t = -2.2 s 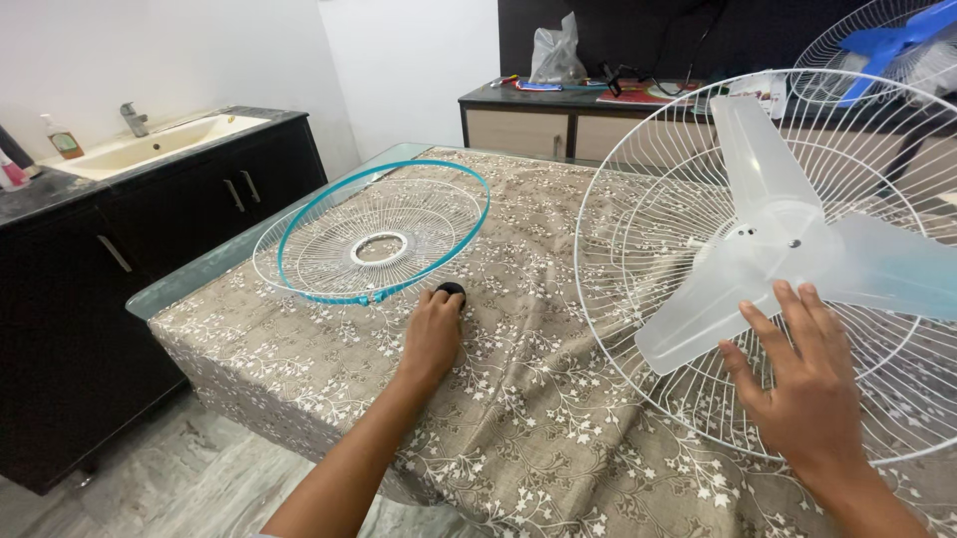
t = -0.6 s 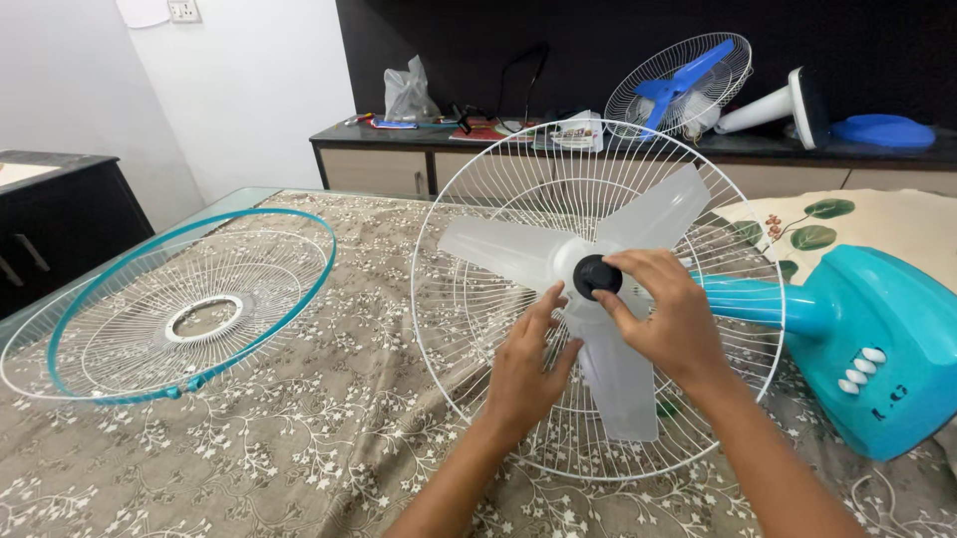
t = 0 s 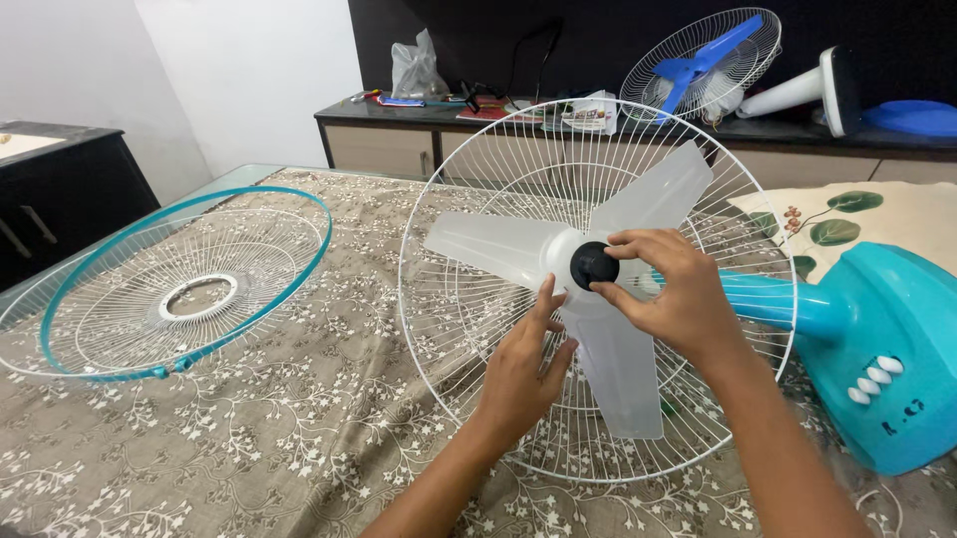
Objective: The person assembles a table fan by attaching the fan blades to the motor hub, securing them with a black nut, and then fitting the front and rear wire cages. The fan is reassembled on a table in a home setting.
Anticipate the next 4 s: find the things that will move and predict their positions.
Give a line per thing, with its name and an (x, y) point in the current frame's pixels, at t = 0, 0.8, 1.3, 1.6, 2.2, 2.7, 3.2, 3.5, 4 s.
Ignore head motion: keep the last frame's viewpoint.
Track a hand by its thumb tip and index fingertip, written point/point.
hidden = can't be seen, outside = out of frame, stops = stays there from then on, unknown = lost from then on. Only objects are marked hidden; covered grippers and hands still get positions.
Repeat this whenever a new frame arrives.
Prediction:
right hand: (599, 290)/(611, 252) (590, 297)/(603, 248) (583, 286)/(605, 253) (599, 284)/(591, 251) (596, 280)/(583, 252) (588, 284)/(584, 250) (579, 296)/(595, 248) (561, 317)/(578, 253) (564, 312)/(596, 220)

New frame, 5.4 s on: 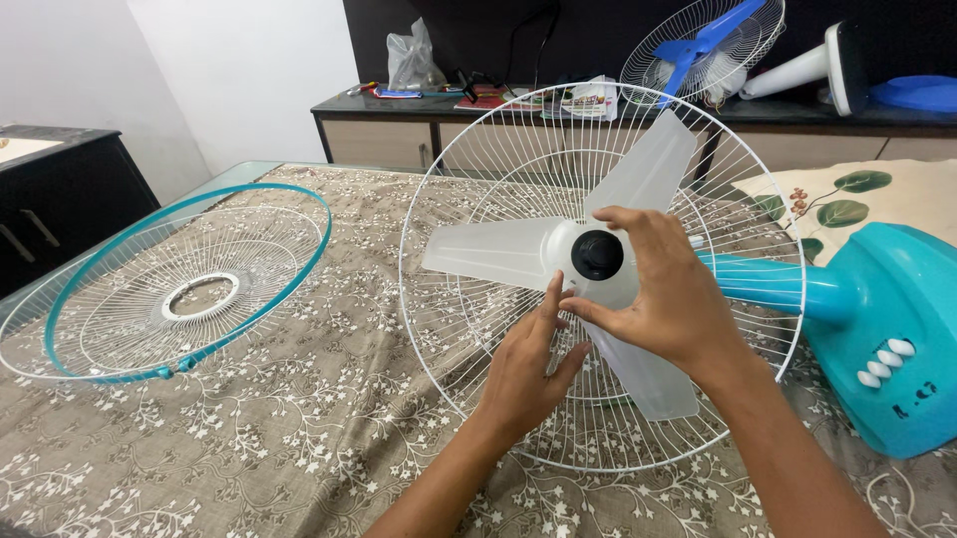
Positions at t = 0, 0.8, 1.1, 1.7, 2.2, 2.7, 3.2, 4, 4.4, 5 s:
right hand: (564, 314)/(598, 217) (558, 321)/(590, 222) (568, 313)/(609, 222) (558, 319)/(594, 226) (561, 317)/(602, 248) (563, 322)/(593, 245) (565, 314)/(607, 246) (568, 309)/(617, 252) (561, 324)/(600, 251) (567, 307)/(612, 249)

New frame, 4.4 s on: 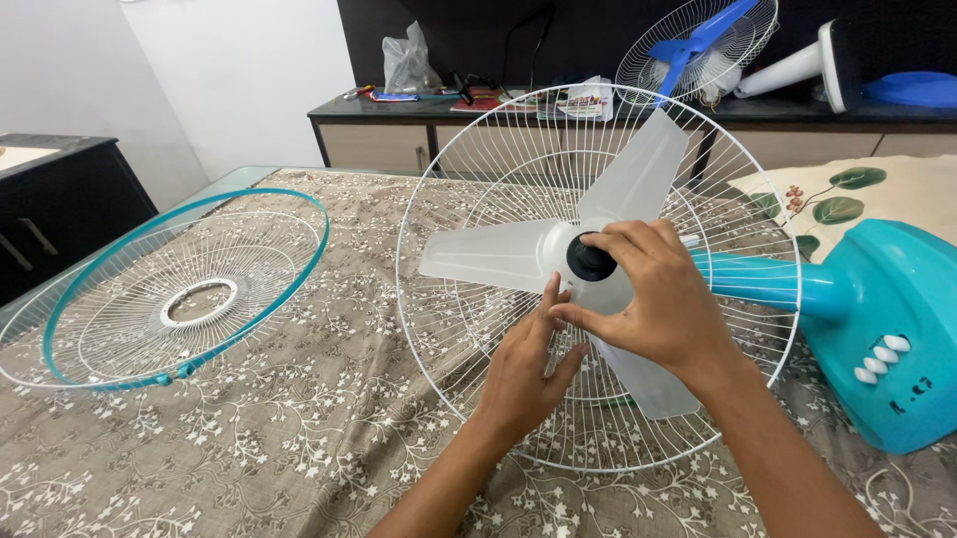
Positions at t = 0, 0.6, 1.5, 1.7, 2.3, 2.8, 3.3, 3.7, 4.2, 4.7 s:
left hand: (585, 350)/(550, 275) (586, 350)/(550, 273) (585, 351)/(550, 274) (582, 345)/(541, 274) (591, 349)/(561, 303) (529, 318)/(534, 296) (579, 346)/(569, 303) (582, 343)/(525, 271) (539, 314)/(541, 297) (583, 341)/(562, 289)
right hand: (553, 323)/(589, 250) (558, 306)/(602, 248) (566, 300)/(590, 242) (578, 281)/(598, 241) (578, 276)/(604, 241) (586, 276)/(603, 238) (587, 283)/(589, 240) (583, 284)/(592, 240) (588, 275)/(596, 240) (589, 276)/(593, 240)

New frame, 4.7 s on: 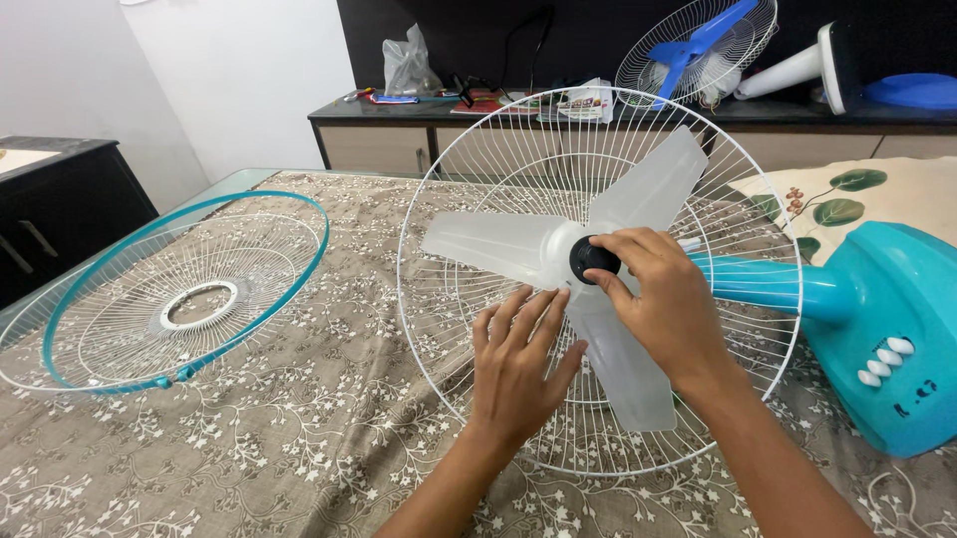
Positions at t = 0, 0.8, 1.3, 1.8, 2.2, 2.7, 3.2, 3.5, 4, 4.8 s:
left hand: (583, 344)/(562, 292) (604, 376)/(564, 295) (536, 327)/(545, 310) (554, 325)/(521, 273) (582, 349)/(522, 279) (553, 336)/(537, 292) (524, 310)/(514, 293) (523, 310)/(514, 295) (583, 350)/(570, 351) (539, 330)/(532, 332)

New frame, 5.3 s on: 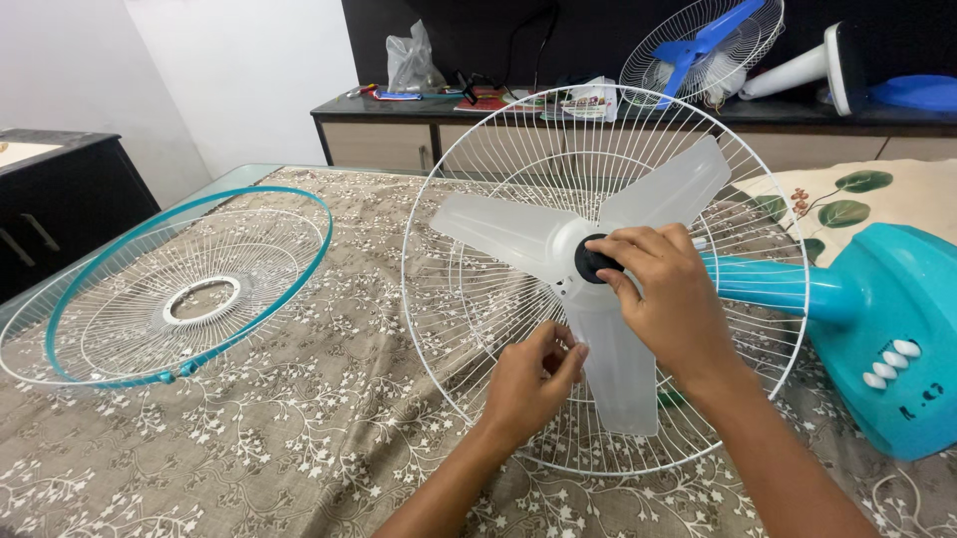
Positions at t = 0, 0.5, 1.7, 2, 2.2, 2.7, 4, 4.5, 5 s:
left hand: (584, 350)/(573, 349) (586, 350)/(574, 351) (587, 351)/(575, 350) (587, 352)/(577, 352) (586, 351)/(577, 353) (560, 337)/(557, 342) (582, 349)/(578, 357) (520, 317)/(533, 326) (557, 319)/(552, 308)
right hand: (601, 278)/(591, 249) (650, 267)/(614, 241) (593, 277)/(597, 244) (605, 279)/(585, 248) (597, 281)/(590, 239) (589, 276)/(595, 240) (592, 277)/(607, 242) (602, 281)/(590, 246) (584, 280)/(604, 242)

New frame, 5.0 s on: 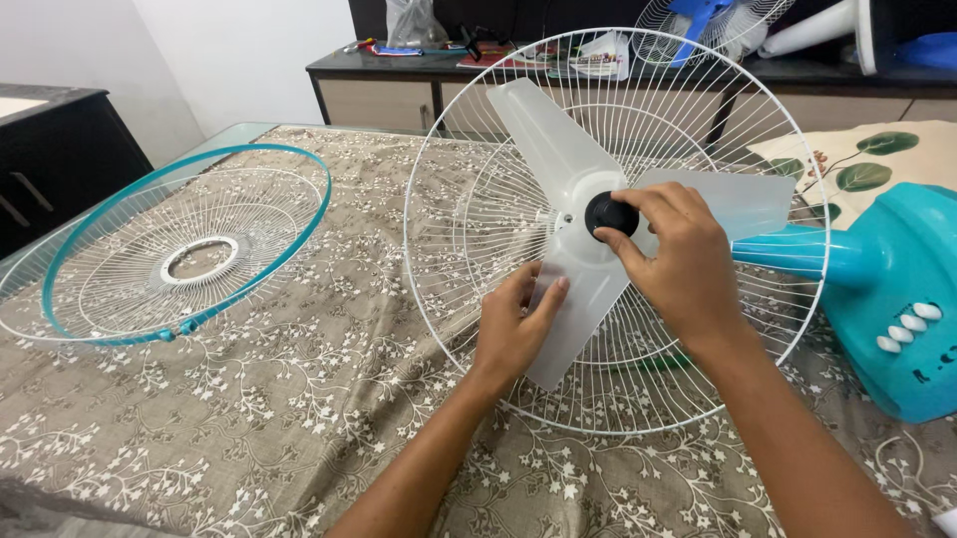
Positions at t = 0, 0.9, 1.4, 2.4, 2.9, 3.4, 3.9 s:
left hand: (564, 281)/(558, 271) (563, 285)/(549, 260) (564, 284)/(547, 246) stops
right hand: (595, 239)/(617, 200) (589, 224)/(623, 200) (600, 232)/(616, 199) (583, 209)/(601, 200) (581, 218)/(588, 193) (588, 197)/(623, 212) (586, 202)/(617, 216)

